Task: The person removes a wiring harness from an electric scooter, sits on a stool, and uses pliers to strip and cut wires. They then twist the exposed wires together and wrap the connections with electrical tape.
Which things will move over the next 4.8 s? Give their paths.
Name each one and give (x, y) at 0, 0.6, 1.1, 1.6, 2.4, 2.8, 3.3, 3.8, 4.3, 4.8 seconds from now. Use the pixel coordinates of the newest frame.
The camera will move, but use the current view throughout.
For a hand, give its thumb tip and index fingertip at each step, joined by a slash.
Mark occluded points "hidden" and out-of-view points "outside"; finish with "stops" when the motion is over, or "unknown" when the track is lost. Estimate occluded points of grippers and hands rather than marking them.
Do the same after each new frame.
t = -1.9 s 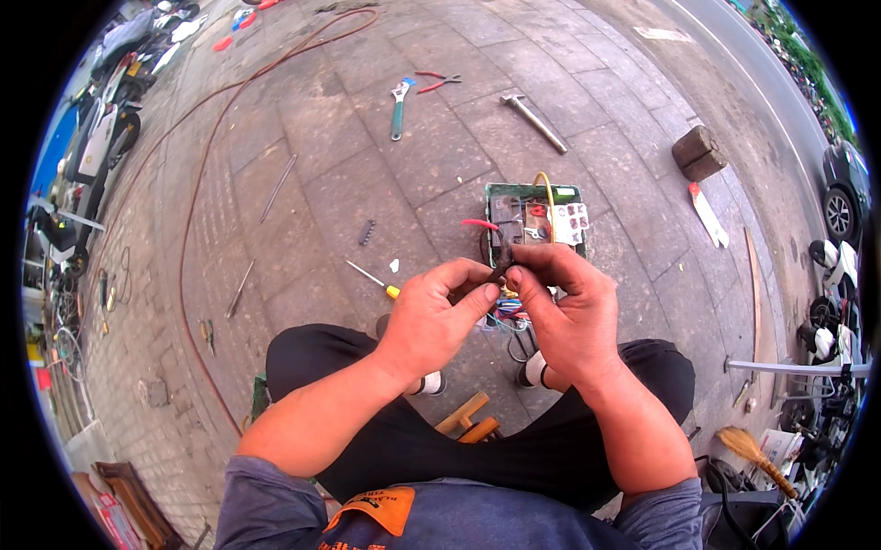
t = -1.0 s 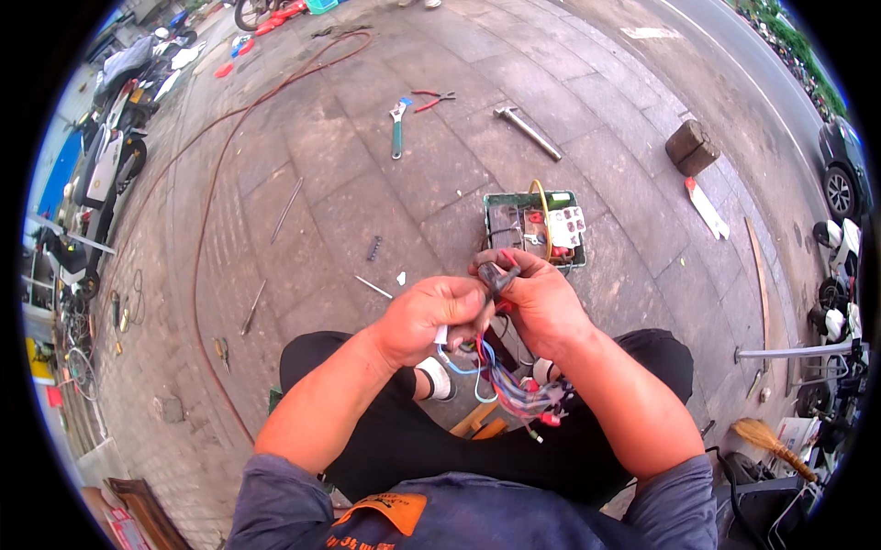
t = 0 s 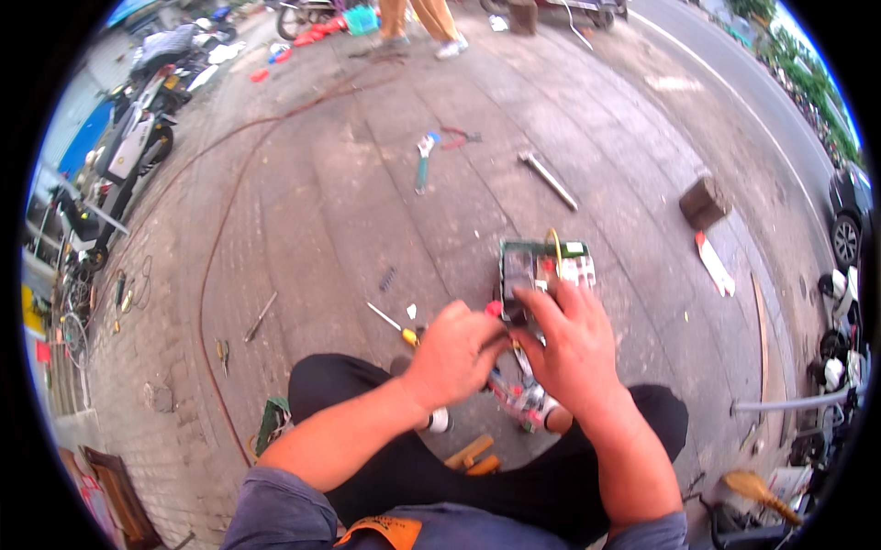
scooter controller with multicolored wiring harness: (504, 377) (492, 393) (464, 390) (433, 400) (434, 390) (471, 394) (486, 359) (445, 382) (463, 371) (465, 376)
strip of black electrical tape: (509, 323) (513, 320) (500, 317) (498, 343) (513, 323) (510, 338) (494, 343) (508, 309) (503, 316) (510, 315)
left hand: (505, 346)/(503, 338) (513, 337)/(502, 334) (463, 313)/(477, 342) (487, 309)/(484, 335) (486, 310)/(492, 313) (483, 339)/(491, 353) (489, 330)/(483, 325) (486, 310)/(491, 307) (480, 307)/(485, 303) (492, 323)/(492, 314)
right hand: (527, 335)/(529, 291) (528, 330)/(532, 321) (503, 312)/(500, 313) (516, 370)/(524, 362) (535, 335)/(543, 330) (532, 291)/(532, 299) (513, 366)/(520, 361) (524, 337)/(528, 321) (515, 327)/(532, 334) (493, 337)/(503, 329)

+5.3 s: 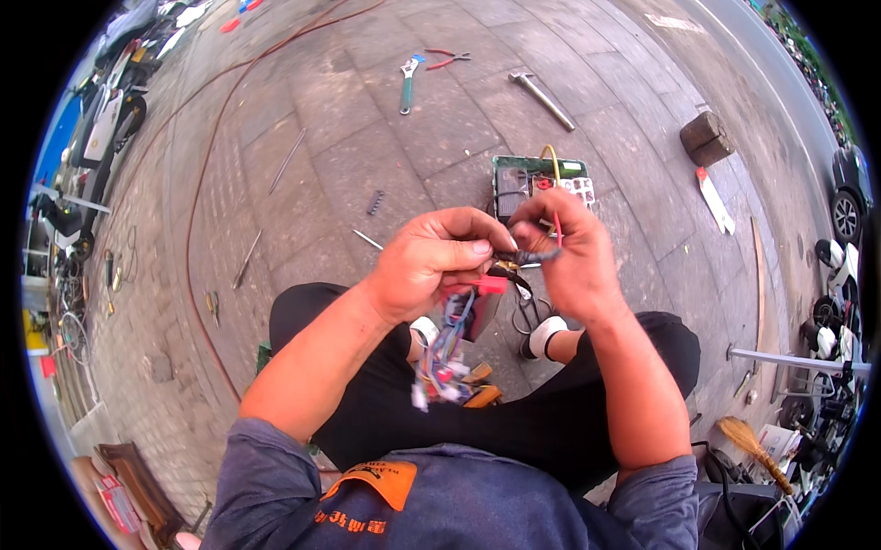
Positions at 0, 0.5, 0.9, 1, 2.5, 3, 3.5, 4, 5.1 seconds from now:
scooter controller with multicolored wiring harness: (463, 313) (430, 330) (438, 298) (453, 292) (445, 300) (418, 329) (463, 305) (424, 309) (470, 272)
strip of black electrical tape: (529, 256) (520, 251) (509, 240) (518, 248) (503, 239) (512, 239) (520, 236) hidden (511, 237)
left hand: (489, 253)/(505, 248) (500, 268)/(498, 264) (476, 207)/(484, 224) (468, 201)/(479, 217) (483, 220)/(490, 232) (489, 277)/(479, 279) (487, 238)/(496, 248) (487, 244)/(477, 264) (459, 198)/(459, 229)
right hand: (521, 228)/(526, 224) (548, 218)/(548, 216) (563, 264)/(566, 262) (568, 240)/(573, 236) (519, 265)/(527, 270) (531, 219)/(534, 213) (517, 248)/(513, 242) (551, 282)/(551, 277) (545, 281)/(550, 278)

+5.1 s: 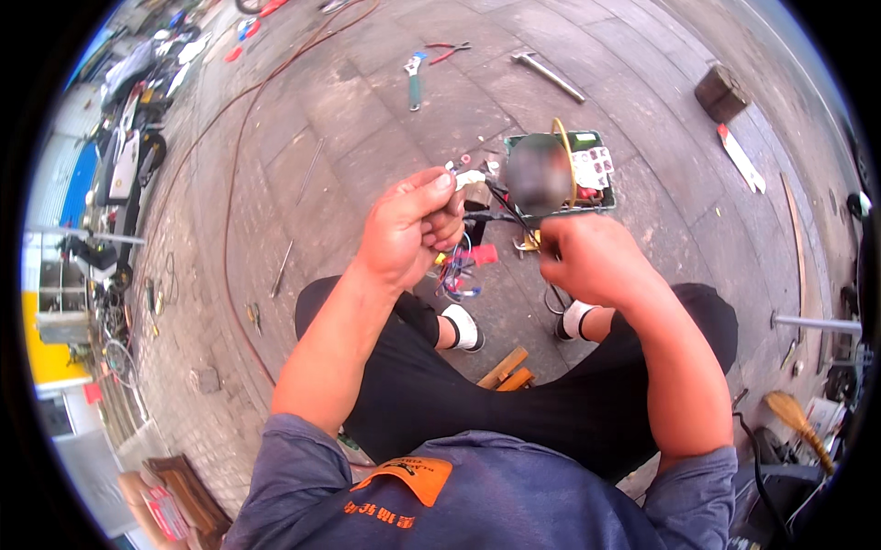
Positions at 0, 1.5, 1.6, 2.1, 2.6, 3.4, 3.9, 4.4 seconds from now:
scooter controller with multicolored wiring harness: (464, 247) (465, 297) (480, 286) (467, 288) (486, 304) (474, 274) (452, 289) (410, 268)
strip of black electrical tape: (512, 210) (525, 235) (545, 223) (492, 207) (500, 212) (493, 213) (528, 204) (620, 171)
left hand: (441, 177)/(447, 207) (500, 232)/(483, 258) (474, 203)/(458, 251) (473, 187)/(480, 225) (461, 192)/(480, 252) (460, 178)/(473, 212) (468, 184)/(473, 231) (383, 151)/(417, 189)
right hand: (553, 252)/(559, 248) (596, 174)/(584, 194) (598, 155)/(583, 167) (501, 220)/(509, 230) (496, 214)/(502, 206) (513, 250)/(526, 244) (574, 206)/(583, 205) (658, 163)/(668, 161)

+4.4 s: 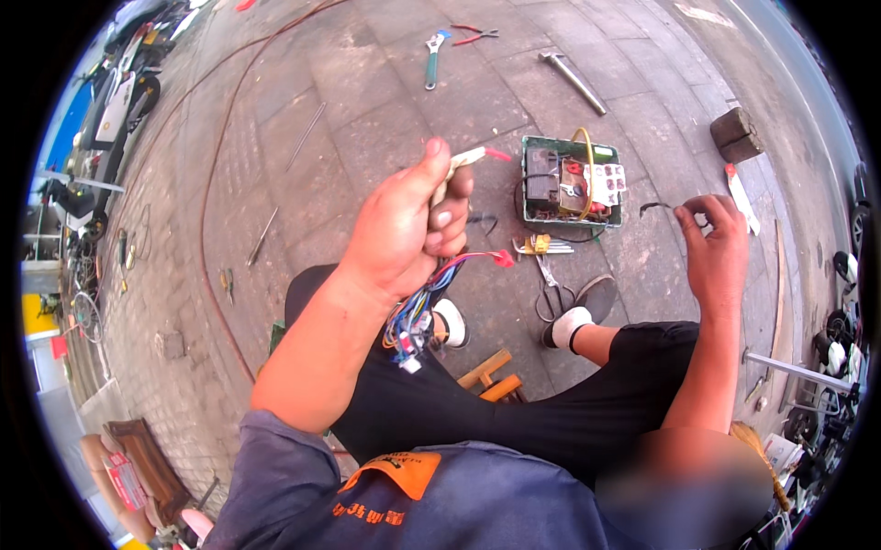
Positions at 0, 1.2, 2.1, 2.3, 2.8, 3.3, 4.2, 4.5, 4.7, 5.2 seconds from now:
scooter controller with multicolored wiring harness: (438, 275) (464, 303) (465, 305) (479, 302) (507, 312) (491, 307) (475, 338) (504, 315) (509, 311) (501, 322)
strip of black electrical tape: (658, 206) hidden (563, 373) stops
left hand: (427, 136)/(459, 187) (503, 233)/(509, 221) (524, 258)/(520, 233) (528, 250)/(531, 235) (544, 244)/(524, 280) (535, 244)/(541, 257) (549, 277)/(553, 283) (533, 239)/(541, 252) (535, 241)/(546, 251) (544, 252)/(550, 258)
right hand: (692, 206)/(701, 205) (527, 303)/(536, 296) (546, 265)/(556, 245) (552, 274)/(558, 258) (602, 260)/(609, 255) (599, 232)/(606, 235) (610, 235)/(611, 230) (588, 230)/(599, 203) (620, 219)/(640, 201) (591, 220)/(598, 201)

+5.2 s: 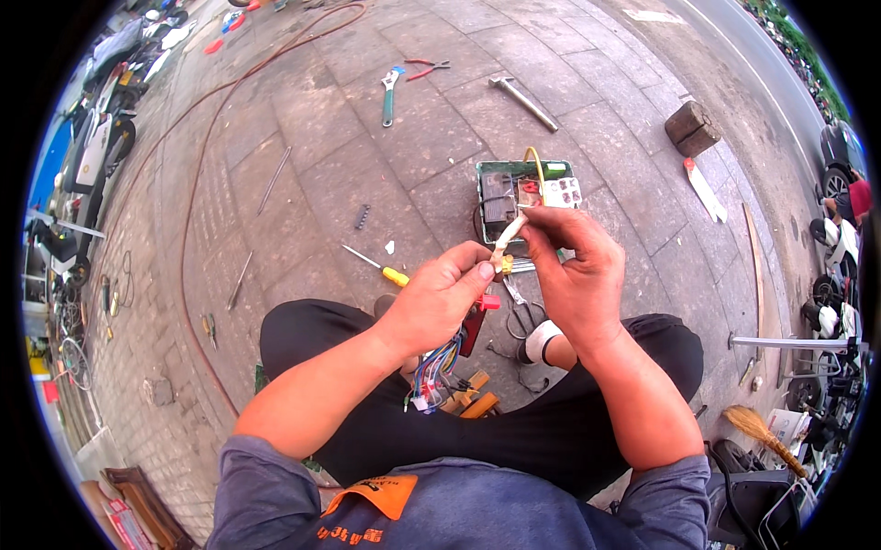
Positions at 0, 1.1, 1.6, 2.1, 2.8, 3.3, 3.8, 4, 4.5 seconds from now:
scooter controller with multicolored wiring harness: (457, 337) (468, 324) (457, 330) (421, 281) (421, 244) (460, 283) (458, 296) stops
metal scissors with black loop handles: (520, 305) (520, 305) (520, 305) (520, 305) (520, 305) (539, 283) (479, 261) (467, 271) (459, 273)
left hand: (492, 268)/(500, 273) (478, 266)/(475, 286) (474, 262)/(478, 281) (412, 193)/(429, 200) (418, 213)/(425, 217) (467, 247)/(461, 256) (440, 241)/(450, 252) (437, 238)/(451, 250) (427, 239)/(441, 250)
right hand: (530, 231)/(534, 213) (526, 225)/(545, 218) (524, 231)/(544, 225) (513, 263)/(527, 252) (526, 321)/(535, 314) (550, 301)/(556, 287) (480, 287)/(506, 267) (478, 297)/(502, 274) (472, 297)/(494, 276)

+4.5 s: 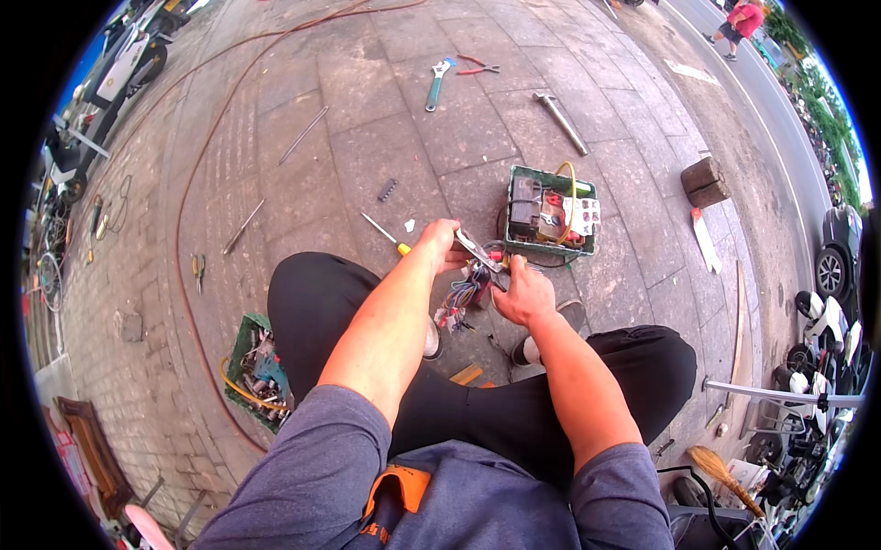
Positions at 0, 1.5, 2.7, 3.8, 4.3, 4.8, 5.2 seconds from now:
metal scissors with black loop handles: (486, 260) (490, 259) (484, 262) (489, 260) (484, 261) (513, 239) (493, 248)
left hand: (458, 222)/(468, 236) (465, 221)/(473, 236) (465, 233)/(476, 237) (467, 233)/(475, 231) (468, 236)/(474, 238) (471, 230)/(476, 233) (487, 243)/(492, 242)
right hand: (493, 285)/(516, 270) (494, 282)/(518, 268) (481, 279)/(506, 271) (489, 280)/(512, 272) (486, 281)/(507, 274) (500, 256)/(521, 248) (485, 268)/(501, 260)

